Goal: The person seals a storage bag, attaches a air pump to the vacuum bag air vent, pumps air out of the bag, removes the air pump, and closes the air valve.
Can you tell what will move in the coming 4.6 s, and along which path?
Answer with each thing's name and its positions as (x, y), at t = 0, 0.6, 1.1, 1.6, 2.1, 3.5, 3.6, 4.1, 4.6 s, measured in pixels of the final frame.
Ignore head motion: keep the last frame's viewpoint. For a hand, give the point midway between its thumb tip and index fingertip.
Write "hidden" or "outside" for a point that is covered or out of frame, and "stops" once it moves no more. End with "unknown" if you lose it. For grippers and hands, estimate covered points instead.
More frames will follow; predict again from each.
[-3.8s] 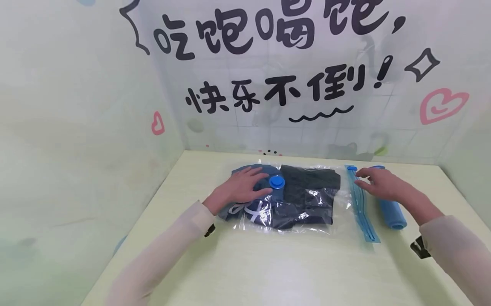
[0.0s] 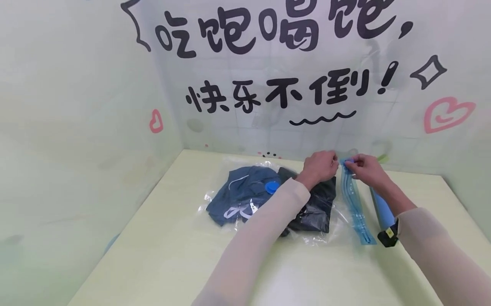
clear vacuum storage bag with clothes: (288, 202) (288, 202) (287, 202) (284, 202) (285, 202) (285, 203) (285, 202) (285, 202) (277, 197)
small blue zipper slider clip: (348, 162) (344, 158) (342, 154) (339, 155) (341, 156) (342, 163) (342, 163) (343, 170) (349, 180)
left hand: (329, 161) (328, 159) (325, 157) (321, 158) (322, 158) (322, 156) (322, 156) (323, 155) (314, 142)
right hand: (338, 163) (334, 162) (332, 155) (326, 155) (327, 157) (332, 169) (332, 170) (332, 177) (336, 186)

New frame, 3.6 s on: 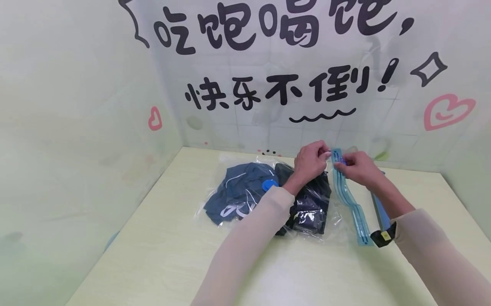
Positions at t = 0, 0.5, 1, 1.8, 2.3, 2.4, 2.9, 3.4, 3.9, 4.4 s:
small blue zipper slider clip: (341, 161) (342, 167) (349, 177) (346, 149) (339, 144) (338, 144) (334, 145) (334, 147) (335, 150) (334, 154)
left hand: (322, 154) (323, 153) (314, 139) (316, 144) (318, 145) stops
right hand: (332, 168) (332, 174) (336, 184) (332, 150) (325, 147) (325, 148) (327, 144) (329, 149) (327, 149) (325, 154)

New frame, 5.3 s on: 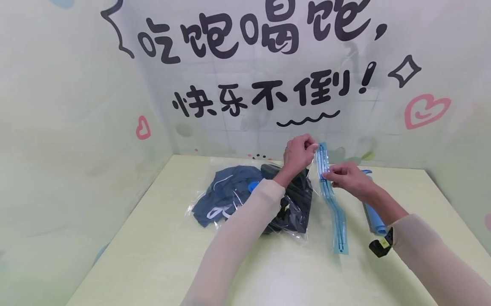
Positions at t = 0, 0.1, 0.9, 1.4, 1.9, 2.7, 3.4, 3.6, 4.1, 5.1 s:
small blue zipper slider clip: (326, 174) (327, 175) (335, 181) (334, 185) (335, 190) (332, 203) (326, 207) (326, 210) (323, 221) (331, 235)
left hand: (310, 146) (310, 146) (314, 151) (314, 155) (314, 152) (308, 149) (305, 149) (304, 149) (300, 146) (295, 150)
right hand: (316, 178) (316, 179) (324, 183) (323, 186) (323, 191) (320, 203) (315, 208) (313, 211) (310, 222) (321, 216)

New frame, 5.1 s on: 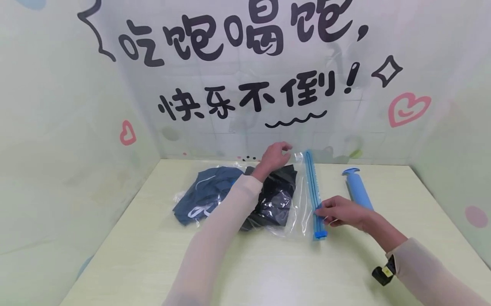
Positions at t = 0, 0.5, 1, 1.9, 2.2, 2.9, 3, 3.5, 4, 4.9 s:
clear vacuum storage bag with clothes: (252, 198) (255, 199) (272, 201) (275, 204) (271, 202) stops
small blue zipper slider clip: (321, 235) (327, 235) (346, 231) (348, 242) (348, 242) hidden hidden hidden hidden hidden
round blue valve cap: (240, 185) (241, 185) (253, 187) (257, 188) (257, 188) (255, 190) stops
left hand: (283, 151) (260, 168) (242, 179) (248, 189) stops
right hand: (310, 216) (316, 211) (330, 209) (335, 213) (318, 201) (256, 189) (253, 190) (248, 189) stops

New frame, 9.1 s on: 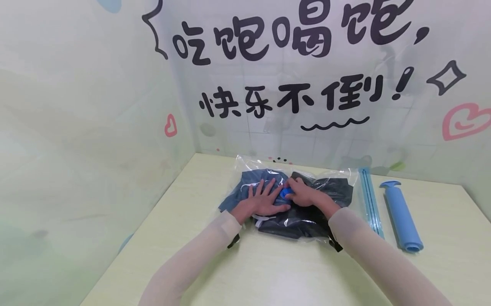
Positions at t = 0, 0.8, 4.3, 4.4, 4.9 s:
round blue valve cap: (286, 192) (300, 184) (408, 205) stops
blue hand air pump: (401, 217) (401, 217) (391, 176) (389, 173) (366, 156)
right hand: (279, 192) (291, 183) (385, 172) (382, 169) (359, 155)

